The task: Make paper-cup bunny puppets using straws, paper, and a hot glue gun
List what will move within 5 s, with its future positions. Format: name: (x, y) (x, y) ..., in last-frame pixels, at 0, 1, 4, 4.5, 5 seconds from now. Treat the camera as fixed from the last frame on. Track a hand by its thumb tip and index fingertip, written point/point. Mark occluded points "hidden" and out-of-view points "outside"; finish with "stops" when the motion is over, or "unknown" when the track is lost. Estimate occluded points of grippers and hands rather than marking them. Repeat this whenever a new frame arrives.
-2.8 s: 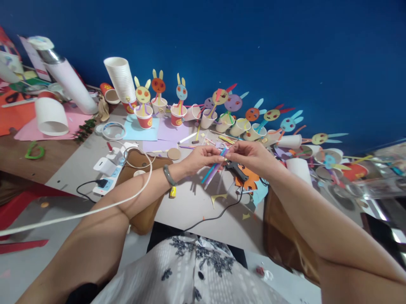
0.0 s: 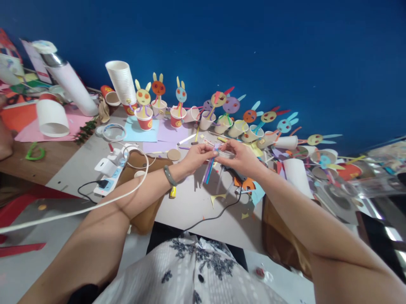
bundle of colored straws: (209, 167) (207, 168) (201, 177) (203, 175) (204, 174)
black-handled scissors: (264, 179) (264, 179) hidden (273, 181) (273, 181)
left hand: (223, 153)/(214, 153) (216, 152)/(212, 155) (226, 164)/(218, 163) stops
right hand: (213, 158)/(223, 152) (264, 165)/(270, 167) unknown

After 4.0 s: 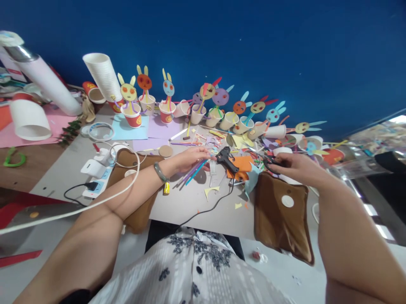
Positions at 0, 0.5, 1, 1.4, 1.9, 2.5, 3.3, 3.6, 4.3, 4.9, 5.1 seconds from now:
bundle of colored straws: (193, 171) (195, 169) (195, 168) (198, 167) (199, 165) (198, 166) (197, 173) stops
left hand: (217, 157)/(209, 157) (214, 155)/(210, 153) (217, 154)/(210, 154) (217, 152)/(208, 152) (214, 148)/(205, 149) (215, 151)/(212, 153) (216, 165)/(213, 165) stops

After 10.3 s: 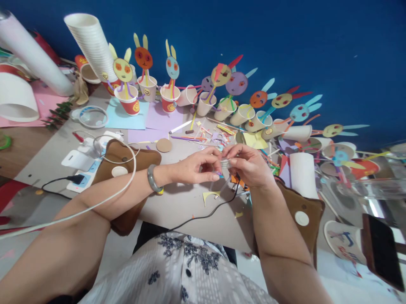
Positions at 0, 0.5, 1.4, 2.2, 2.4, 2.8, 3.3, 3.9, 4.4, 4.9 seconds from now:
bundle of colored straws: (204, 176) (204, 175) (197, 178) (198, 178) (196, 179) (194, 178) (194, 179) (203, 167) (206, 170) (208, 175)
small clear tape roll: (225, 163) (225, 163) (225, 160) (224, 162) (224, 162) (221, 163) (222, 162) (221, 150) (218, 147) (221, 151)
left hand: (223, 181)/(217, 177) (225, 180)/(216, 175) (223, 175)/(215, 170) (222, 176)/(215, 171) (221, 177)/(215, 173) (218, 179)/(214, 175) (220, 178)/(215, 174) (219, 175)/(215, 172) (215, 175)/(217, 172) (218, 181)/(221, 180)
right hand: (226, 160)/(230, 158) (227, 160)/(231, 159) (227, 158)/(231, 156) (224, 159)/(230, 156) (224, 161)/(230, 158) (220, 162)/(226, 159) (221, 160)/(226, 157) (221, 152)/(228, 148) (224, 151)/(224, 153) (232, 151)/(230, 154)

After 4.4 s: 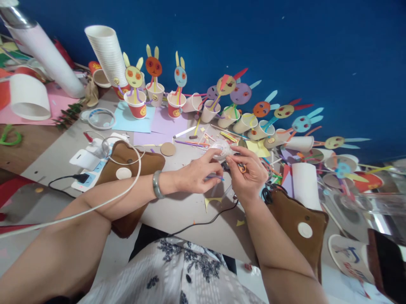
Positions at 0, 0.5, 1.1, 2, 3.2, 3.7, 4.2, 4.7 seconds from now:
small clear tape roll: (221, 154) (225, 158) (230, 163) (231, 164) (227, 171) stops
left hand: (218, 181)/(220, 178) (221, 187)/(224, 186) (223, 189)/(223, 187) (227, 186)/(222, 182) (223, 188)/(218, 185) stops
right hand: (228, 157)/(227, 160) (236, 157)/(233, 161) (227, 167)/(232, 158) (226, 171)/(230, 160) (223, 175)/(231, 169) stops

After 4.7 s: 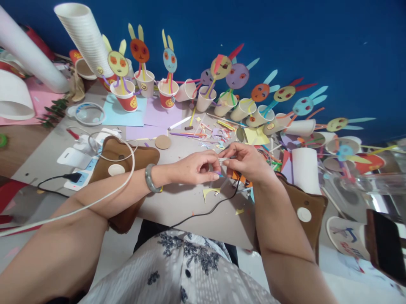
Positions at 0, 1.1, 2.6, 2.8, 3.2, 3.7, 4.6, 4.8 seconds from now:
bundle of colored straws: (206, 172) (206, 170) (204, 163) (204, 164) (206, 167) stops
small clear tape roll: (223, 160) (222, 159) (220, 143) (219, 142) (216, 145) (218, 145) stops
left hand: (220, 179)/(215, 175) (217, 176)/(215, 173) (220, 167)/(215, 166) (217, 167)/(215, 165) (215, 169)/(217, 165) (216, 170)/(219, 167) stops
right hand: (217, 163)/(228, 159) (218, 157)/(228, 154) (225, 145)/(230, 140) (221, 147)/(224, 147) (222, 147)/(223, 150) (227, 148)/(227, 152) (230, 141)/(226, 147) (223, 145)/(226, 146)

